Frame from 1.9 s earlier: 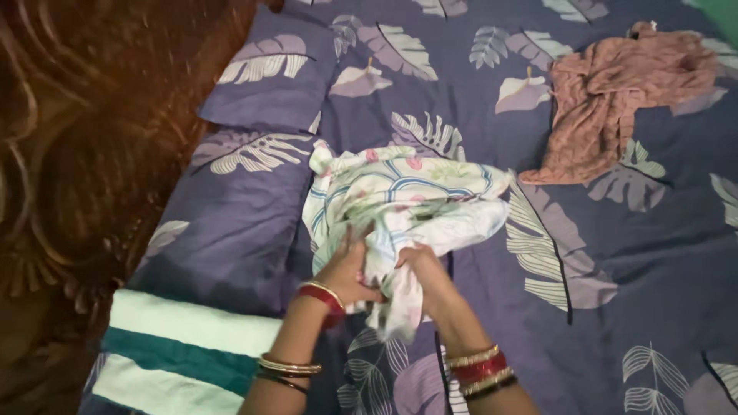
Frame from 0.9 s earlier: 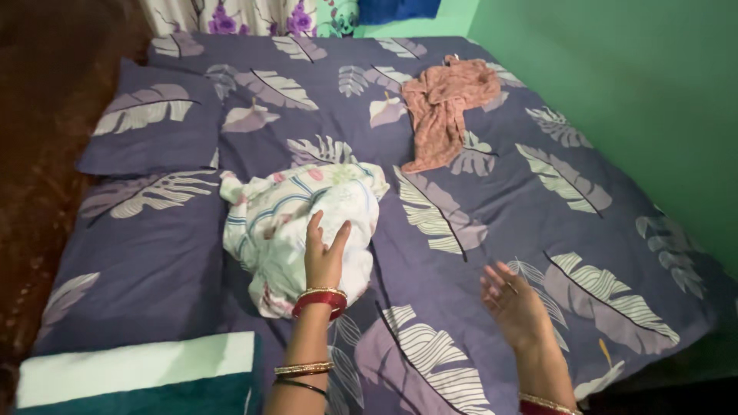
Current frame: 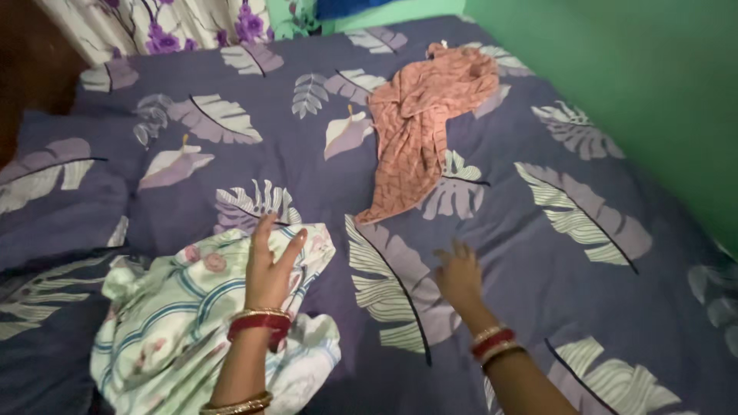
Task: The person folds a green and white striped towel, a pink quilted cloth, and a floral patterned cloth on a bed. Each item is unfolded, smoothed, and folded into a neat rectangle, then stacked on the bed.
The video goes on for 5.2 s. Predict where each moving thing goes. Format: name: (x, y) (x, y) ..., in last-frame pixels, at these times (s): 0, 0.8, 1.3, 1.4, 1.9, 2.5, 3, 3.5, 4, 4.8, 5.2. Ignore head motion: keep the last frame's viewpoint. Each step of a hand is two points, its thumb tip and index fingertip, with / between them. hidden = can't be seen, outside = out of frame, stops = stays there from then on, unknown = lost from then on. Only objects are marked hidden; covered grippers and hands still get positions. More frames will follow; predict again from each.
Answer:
pink quilted cloth: (417, 118) (411, 123) (435, 125) (447, 133) (411, 248) outside outside outside outside outside hidden
left hand: (300, 237)/(274, 215) (342, 203)/(307, 189) (331, 237)/(296, 216) (329, 245)/(293, 220) outside/(319, 355) unknown
right hand: (440, 272)/(435, 253) (399, 220)/(397, 208) (460, 252)/(466, 252) (474, 267)/(479, 270) outside/(321, 406) outside outside unknown

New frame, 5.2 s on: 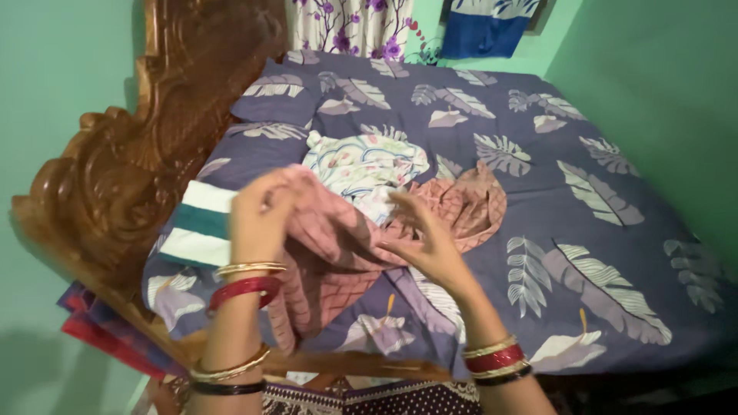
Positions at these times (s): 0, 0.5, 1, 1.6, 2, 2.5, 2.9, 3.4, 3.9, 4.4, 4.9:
pink quilted cloth: (352, 242) (286, 255) (306, 308) (292, 270) (354, 274) (329, 277) (332, 239) (385, 264) (381, 325) (359, 323) (352, 336)
left hand: (293, 191)/(298, 180) (164, 173)/(172, 175) (307, 246)/(299, 238) (163, 149)/(172, 144) (332, 219)/(328, 192) (297, 170)/(295, 186) (226, 73)/(242, 83) (290, 49)/(302, 62) (267, 161)/(263, 192) (269, 203)/(257, 211) (365, 238)/(363, 241)
right hand: (382, 243)/(391, 200) (386, 282)/(393, 276) (322, 229)/(325, 219) (401, 310)/(401, 309) (396, 224)/(403, 215) (393, 273)/(395, 272) (433, 278)/(428, 274) (570, 187)/(565, 182) (489, 237)/(487, 239) (459, 243)/(451, 241) (378, 241)/(377, 236)

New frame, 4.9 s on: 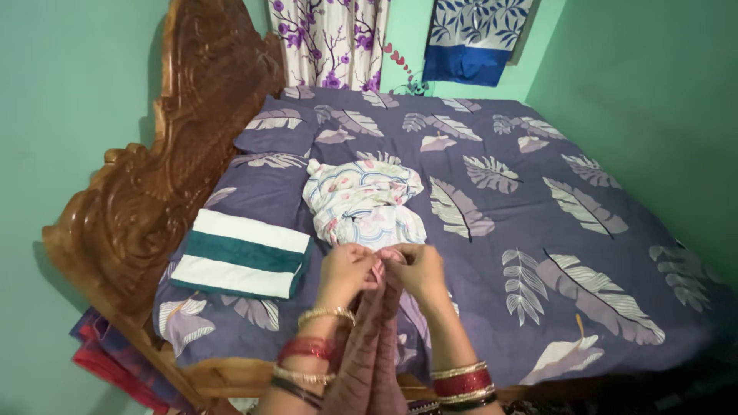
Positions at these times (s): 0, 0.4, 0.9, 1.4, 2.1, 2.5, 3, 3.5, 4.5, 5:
pink quilted cloth: (371, 352) (374, 356) (364, 355) (368, 314) (415, 279) (419, 285) (414, 285) (389, 270) (315, 306) (292, 286)
left hand: (376, 256)/(375, 259) (380, 261)/(379, 262) (370, 261)/(371, 256) (354, 277)/(349, 260) (302, 284)/(293, 274) (244, 278)/(237, 278) (209, 231)/(222, 231) (166, 183)/(155, 178) (343, 213)/(340, 200) (305, 163)/(309, 154)
right hand: (390, 258)/(388, 253) (388, 260)/(391, 260) (384, 266)/(380, 261) (396, 208)/(384, 208) (523, 83)/(512, 83) (613, 117)/(605, 109) (640, 168)/(633, 166) (639, 180)/(627, 180) (352, 239)/(350, 216) (329, 252)/(325, 236)

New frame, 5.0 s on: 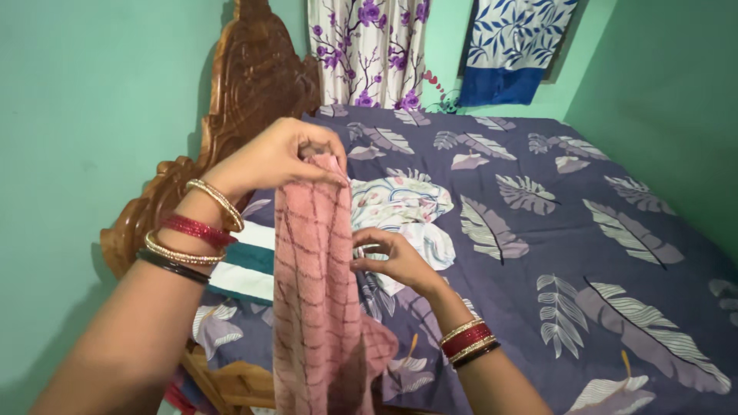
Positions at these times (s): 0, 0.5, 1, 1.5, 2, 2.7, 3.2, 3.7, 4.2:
pink quilted cloth: (319, 300) (288, 270) (281, 244) (290, 270) (345, 271) (370, 322) (364, 309) (365, 297) (377, 308)
left hand: (336, 181)/(341, 172) (303, 128)/(305, 115) (121, 8)/(95, 5) (81, 81)/(59, 77) (74, 113)/(62, 115) (354, 220)/(344, 215) (166, 208)/(165, 192) (158, 227)/(171, 219) (318, 241)/(324, 224)
right hand: (356, 268)/(352, 252) (334, 292)/(323, 274) (389, 269)/(394, 271) (469, 256)/(464, 258) (576, 204)/(559, 194) (378, 220)/(385, 206) (568, 224)/(573, 219) (591, 232)/(578, 220) (434, 214)/(429, 210)

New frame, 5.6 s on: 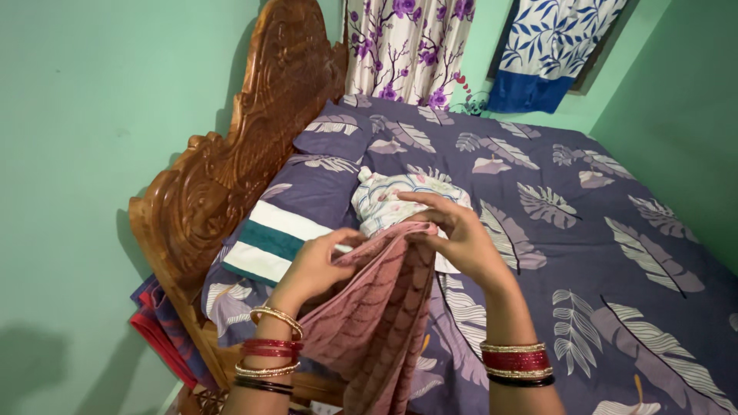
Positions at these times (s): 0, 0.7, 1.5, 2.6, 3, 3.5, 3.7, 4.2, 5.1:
pink quilted cloth: (375, 311) (398, 295) (554, 191) (660, 127) (620, 174) (552, 272) (543, 287) (550, 276) (558, 289)
left hand: (351, 270)/(358, 240) (314, 237)/(322, 245) (497, 85)/(488, 91) (606, 64)/(610, 59) (547, 170)/(549, 164) (483, 285)/(477, 282) (475, 295)/(467, 293) (493, 269)/(489, 275) (532, 303)/(526, 289)
right hand: (423, 241)/(402, 196) (522, 235)/(520, 204) outside outside (724, 218)/(725, 213) (635, 363)/(629, 355) (636, 375)/(626, 365) (636, 334)/(631, 325) (559, 301)/(563, 288)

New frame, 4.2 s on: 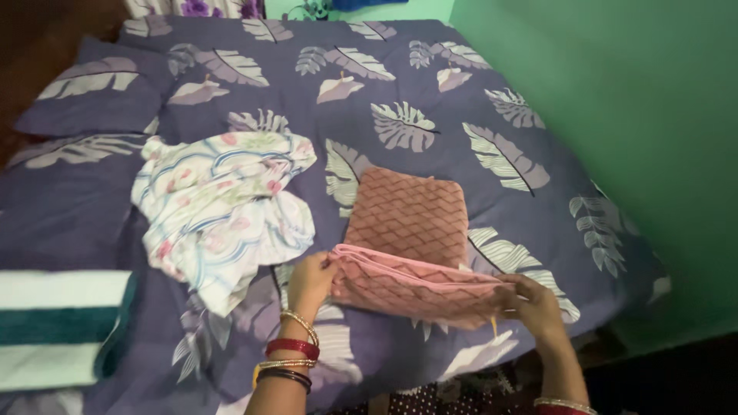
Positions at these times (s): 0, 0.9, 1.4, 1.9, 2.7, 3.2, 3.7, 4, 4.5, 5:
pink quilted cloth: (409, 248) (430, 241) (433, 242) (434, 239) (416, 305) (411, 290) (419, 279) (419, 282) (413, 299) (408, 285)
left hand: (340, 260)/(340, 265) (406, 264)/(400, 246) (415, 311)/(415, 290) (395, 294)/(416, 271) (370, 332)/(372, 322) (357, 265)/(358, 266) (394, 261)/(386, 244) (390, 269)/(382, 249) (365, 292)/(335, 304) (331, 328)/(324, 333)
right hand: (502, 294)/(499, 280) (432, 255)/(437, 236) (456, 300)/(455, 276) (463, 310)/(460, 274) (499, 348)/(475, 333) (473, 265)/(475, 270) (445, 259)/(454, 245) (437, 268)/(442, 249) (480, 302)/(488, 308) (467, 362)/(478, 365)

